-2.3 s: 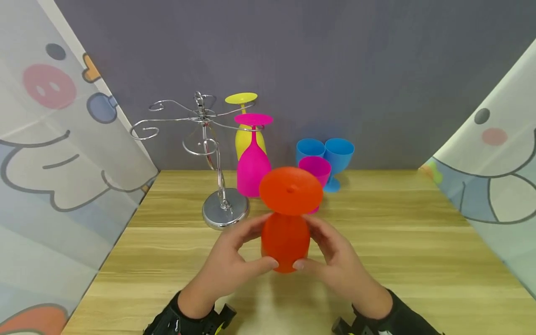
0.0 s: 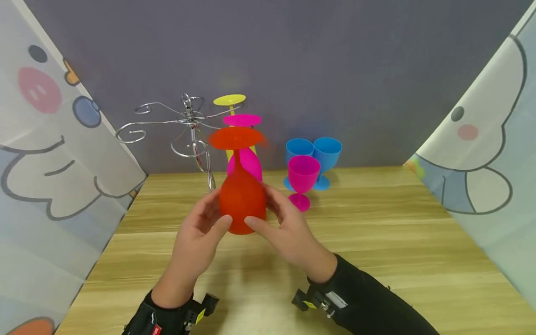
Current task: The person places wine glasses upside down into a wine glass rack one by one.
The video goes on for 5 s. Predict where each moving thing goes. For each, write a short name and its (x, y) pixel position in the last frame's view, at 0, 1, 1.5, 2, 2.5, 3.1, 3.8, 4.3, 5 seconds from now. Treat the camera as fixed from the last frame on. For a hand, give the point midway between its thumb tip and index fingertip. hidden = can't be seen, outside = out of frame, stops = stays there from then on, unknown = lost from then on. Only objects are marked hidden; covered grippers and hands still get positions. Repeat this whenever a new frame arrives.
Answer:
orange plastic wine glass: (241, 189) (219, 178) (211, 179) (204, 181) (211, 182) (213, 179) (213, 182) (206, 185) (201, 186)
left hand: (225, 205) (203, 193) (195, 193) (192, 197) (197, 195) (199, 193) (199, 196) (188, 197) (177, 197)
right hand: (248, 202) (226, 185) (217, 184) (213, 188) (219, 192) (222, 191) (225, 195) (255, 201) (290, 221)

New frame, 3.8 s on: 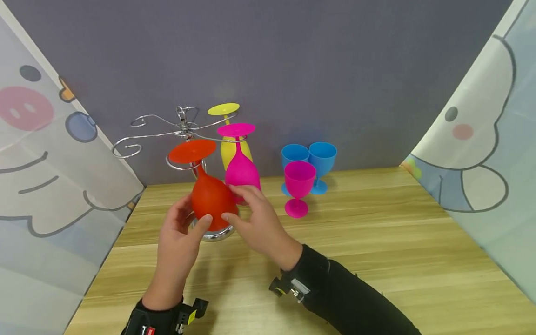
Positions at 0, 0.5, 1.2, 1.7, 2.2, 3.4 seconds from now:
orange plastic wine glass: (209, 191) (202, 194) (198, 195) stops
chrome wine glass rack: (196, 167) (196, 167) (196, 167) (196, 167) (196, 167) (187, 175)
left hand: (196, 205) (184, 207) (174, 207) (96, 177) (103, 150) (110, 142)
right hand: (221, 203) (251, 208) (286, 227) (290, 224) (293, 222) (302, 181)

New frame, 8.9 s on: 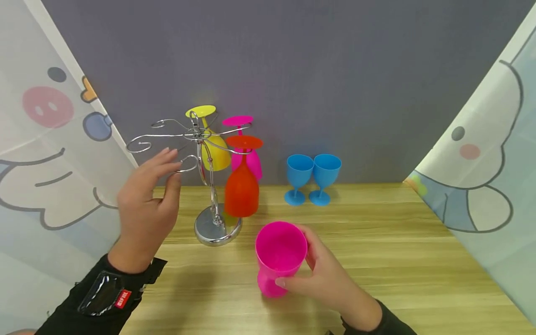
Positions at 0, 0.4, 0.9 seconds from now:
left hand: (171, 167) (179, 167) (190, 166)

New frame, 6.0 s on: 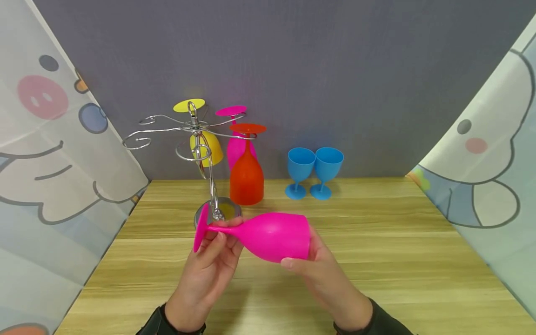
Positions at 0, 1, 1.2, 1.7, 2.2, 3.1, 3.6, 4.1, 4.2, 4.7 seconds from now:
pink plastic wine glass: (263, 236) (251, 232) (246, 231) (246, 235) (258, 232) (271, 236) (270, 236) (269, 239) (269, 239) (273, 236)
left hand: (223, 231) (208, 225) (205, 225) (226, 212) (251, 210) (273, 216) (272, 215) (258, 217) (253, 220) (248, 233)
right hand: (283, 240) (289, 236) (290, 236) (293, 237) (280, 245) (272, 249) (272, 249) (271, 251) (272, 251) (275, 248)

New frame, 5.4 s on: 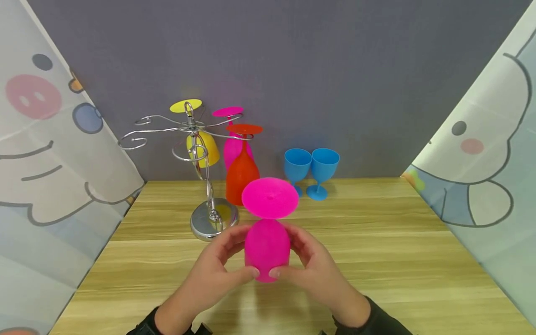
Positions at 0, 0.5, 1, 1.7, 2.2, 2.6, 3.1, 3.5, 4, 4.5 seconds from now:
pink plastic wine glass: (268, 235) (264, 235) (261, 236) (241, 217) (231, 199) (224, 192) (213, 188) (209, 187) (205, 190) (213, 187)
left hand: (255, 252) (252, 251) (248, 252) (226, 231) (215, 212) (208, 206) (198, 201) (194, 200) (194, 206) (200, 202)
right hand: (271, 249) (270, 251) (267, 252) (247, 227) (236, 211) (226, 202) (216, 195) (211, 194) (213, 197) (220, 196)

